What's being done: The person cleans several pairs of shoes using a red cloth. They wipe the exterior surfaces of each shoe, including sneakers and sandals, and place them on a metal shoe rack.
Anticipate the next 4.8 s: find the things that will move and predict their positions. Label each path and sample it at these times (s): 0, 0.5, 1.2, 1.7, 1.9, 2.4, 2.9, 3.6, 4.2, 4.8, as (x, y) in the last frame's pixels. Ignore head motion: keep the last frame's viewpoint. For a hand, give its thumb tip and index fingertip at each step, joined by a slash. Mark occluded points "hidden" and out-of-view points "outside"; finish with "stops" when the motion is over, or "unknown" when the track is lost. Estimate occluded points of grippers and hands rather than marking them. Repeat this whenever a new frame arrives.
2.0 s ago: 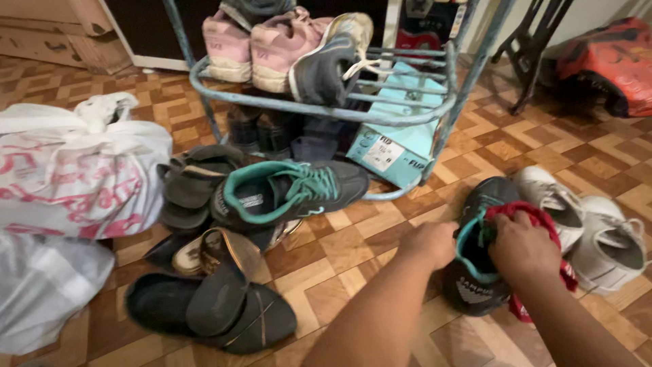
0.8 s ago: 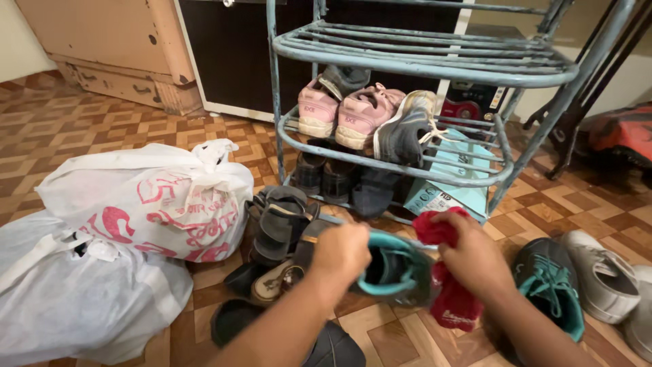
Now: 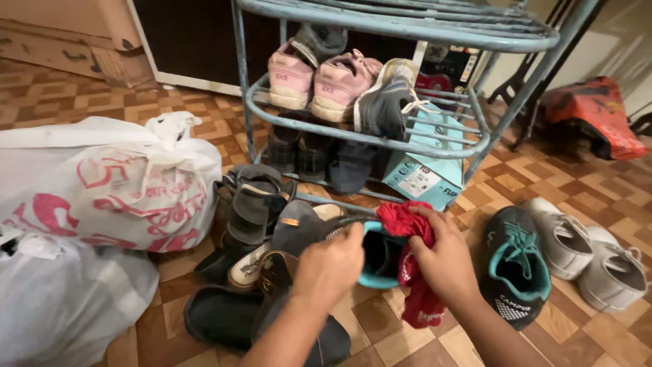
red cloth: (415, 260) (376, 255) (425, 279) (400, 276) (423, 268) (418, 280) (470, 299) (433, 257) (428, 269) (448, 269)
black sneaker with teal laces: (382, 255) (413, 271) (404, 285) (436, 279) (435, 290) (432, 290) (408, 287) (402, 287) (412, 285) (389, 279)
left hand: (352, 246)/(349, 243) (341, 286)/(320, 244) (349, 302)/(331, 248) (343, 288)/(333, 263) (345, 290)/(328, 252) (344, 284)/(331, 248) (341, 278)/(331, 246) (342, 278)/(333, 242) (351, 278)/(339, 262) (340, 268)/(338, 271)
right hand: (416, 241)/(415, 212) (374, 272)/(369, 246) (438, 281)/(422, 259) (342, 275)/(334, 259) (372, 265)/(372, 249) (376, 261)/(369, 248) (480, 279)/(470, 258) (443, 278)/(425, 254) (428, 304)/(417, 271) (443, 299)/(435, 262)

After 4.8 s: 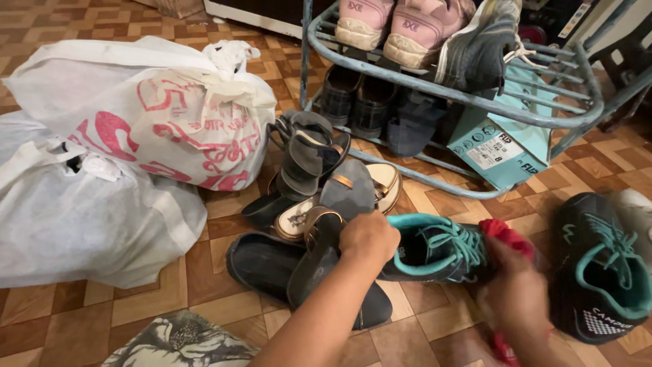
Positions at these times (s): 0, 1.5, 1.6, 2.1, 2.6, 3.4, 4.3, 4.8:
red cloth: (506, 250) (476, 231) (494, 220) (446, 220) (500, 235) (496, 243) (492, 239) (541, 244)
black sneaker with teal laces: (438, 250) (435, 243) (438, 239) (433, 237) (432, 236) (436, 238) (443, 245) (443, 246)
left hand: (384, 230)/(380, 233) (434, 240)/(418, 232) (434, 237)/(416, 231) (422, 222)/(405, 224) (419, 216)/(404, 218) (423, 218)/(414, 220) (452, 227)/(439, 226) (451, 201)/(455, 206)
right hand: (493, 280)/(492, 240) (474, 258)/(479, 222) (488, 255)/(493, 217) (438, 262)/(428, 220) (497, 239)/(496, 193) (506, 221)/(492, 188) (491, 191)/(492, 178) (461, 227)/(463, 193)

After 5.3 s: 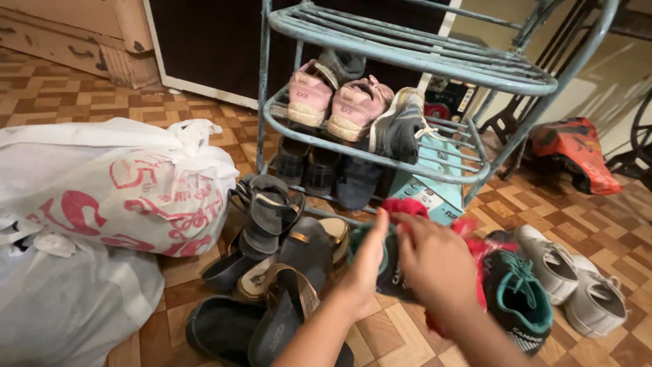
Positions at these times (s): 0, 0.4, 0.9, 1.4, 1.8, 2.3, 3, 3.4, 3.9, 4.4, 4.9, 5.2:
red cloth: (458, 250) (444, 236) (410, 249) (357, 208) (359, 276) (364, 209) (398, 250) (402, 272) (385, 258) (374, 278) (365, 273) (380, 322)
black sneaker with teal laces: (387, 263) (408, 208) (370, 229) (341, 207) (329, 211) (333, 220) (348, 238) (356, 249) (348, 272) (328, 281) (326, 290) (330, 289)
left hand: (377, 214)/(418, 225) (313, 187)/(383, 189) (315, 191)/(367, 207) (255, 192)/(326, 186) (243, 196)/(311, 174) (279, 188)/(339, 180) (305, 183)/(371, 192) (346, 192)/(374, 214) (352, 204)/(348, 231) (336, 210)/(326, 238) (335, 217)/(323, 246) (335, 219)/(322, 246)
right hand: (404, 228)/(402, 217) (383, 268)/(375, 228) (357, 186)/(360, 193) (339, 234)/(325, 200) (372, 282)/(359, 254) (319, 201)/(313, 185) (349, 213)/(350, 205) (367, 211)/(365, 205) (392, 249)/(381, 236) (387, 276)/(383, 261) (377, 266)/(369, 249) (386, 277)/(384, 270)

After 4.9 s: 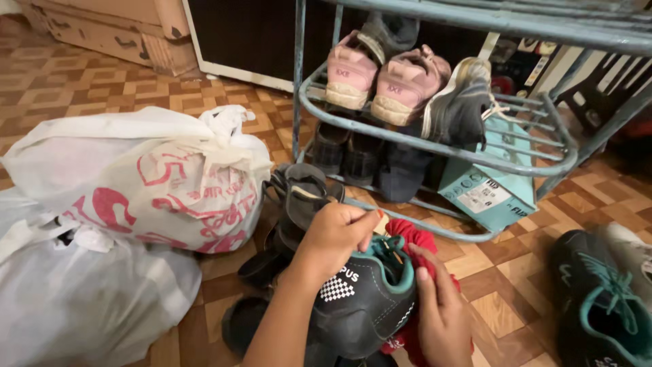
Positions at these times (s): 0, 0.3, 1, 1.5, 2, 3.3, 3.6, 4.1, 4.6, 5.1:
red cloth: (413, 275) (426, 326) (436, 339) (466, 314) (411, 277) (444, 257) (467, 280) (442, 274) (420, 265) (423, 292)
black sneaker with teal laces: (369, 296) (373, 294) (385, 304) (386, 313) (385, 319) (383, 271) (396, 278) (392, 280) (369, 275) (385, 277)
left hand: (379, 211)/(364, 244) (378, 213)/(363, 243) (404, 237)/(376, 256) (441, 313)/(404, 313) (422, 292)/(390, 280) (423, 249)/(373, 213) (416, 268)/(376, 214) (402, 261)/(405, 249) (391, 231)/(372, 217) (400, 224)/(378, 210)
right hand: (427, 268)/(417, 248) (434, 277)/(431, 268) (446, 296)/(443, 284) (483, 272)/(481, 272) (424, 294)/(421, 276) (447, 286)/(439, 252) (469, 294)/(460, 264) (445, 308)/(424, 274) (415, 302)/(408, 252) (422, 314)/(409, 294)

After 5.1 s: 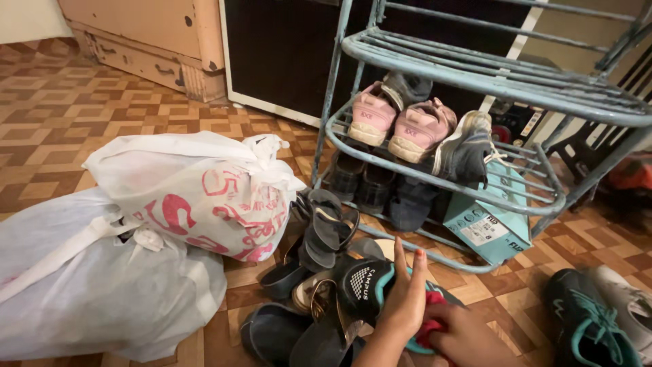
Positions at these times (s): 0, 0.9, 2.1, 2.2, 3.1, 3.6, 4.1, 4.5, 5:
red cloth: (433, 318) (426, 314) (422, 327) (424, 324) (440, 297) (472, 339) (454, 296) (476, 365) (485, 326)
black sneaker with teal laces: (402, 299) (406, 279) (415, 269) (418, 271) (403, 307) (415, 303) (413, 303) (426, 309) (418, 301)
left hand: (418, 251)/(396, 239) (376, 233)/(368, 224) (390, 231)/(384, 211) (409, 247)/(393, 232) (368, 277)/(361, 246) (362, 273)/(350, 249) (358, 277)/(347, 250) (358, 273)/(352, 252) (364, 273)/(362, 248)
right hand: (433, 339)/(420, 320) (421, 306)/(423, 284) (422, 326)/(418, 303) (431, 345)/(419, 330) (396, 274)/(377, 247) (484, 320)/(476, 311) (412, 278)/(382, 254) (518, 351)/(495, 317) (464, 342)/(444, 291)

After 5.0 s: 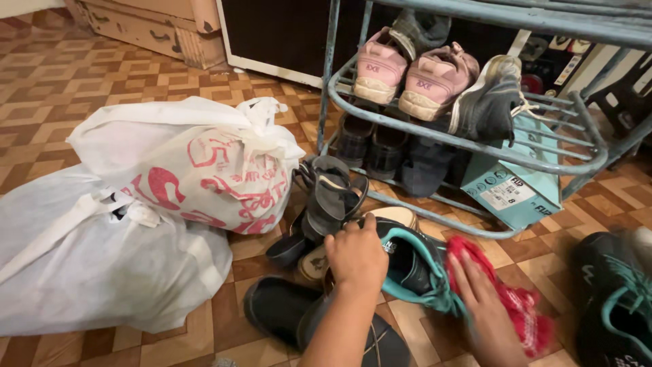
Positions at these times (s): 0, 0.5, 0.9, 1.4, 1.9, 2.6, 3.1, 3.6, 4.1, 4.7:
red cloth: (499, 296) (460, 279) (511, 316) (496, 313) (457, 267) (548, 359) (549, 346) (543, 246) (538, 155) (486, 166)
black sneaker with teal laces: (428, 270) (421, 268) (433, 271) (431, 271) (424, 270) (452, 277) (527, 278) (560, 270) hidden hidden
left hand: (370, 242)/(368, 216) (369, 238)/(365, 228) (375, 239)/(368, 227) (375, 239)/(372, 241) (374, 242)/(370, 243) (385, 231)/(381, 233) (493, 299)/(491, 311) (528, 280)/(512, 273) (444, 89)/(438, 73) (440, 120)/(441, 105)
right hand: (476, 312)/(455, 260) (456, 309)/(445, 263) (508, 362)/(485, 319) (495, 355)/(455, 319) (480, 279)/(446, 234) (545, 310)/(548, 312) (522, 298)/(506, 269) (566, 307)/(567, 297) (540, 111)/(535, 93) (482, 124)/(498, 116)

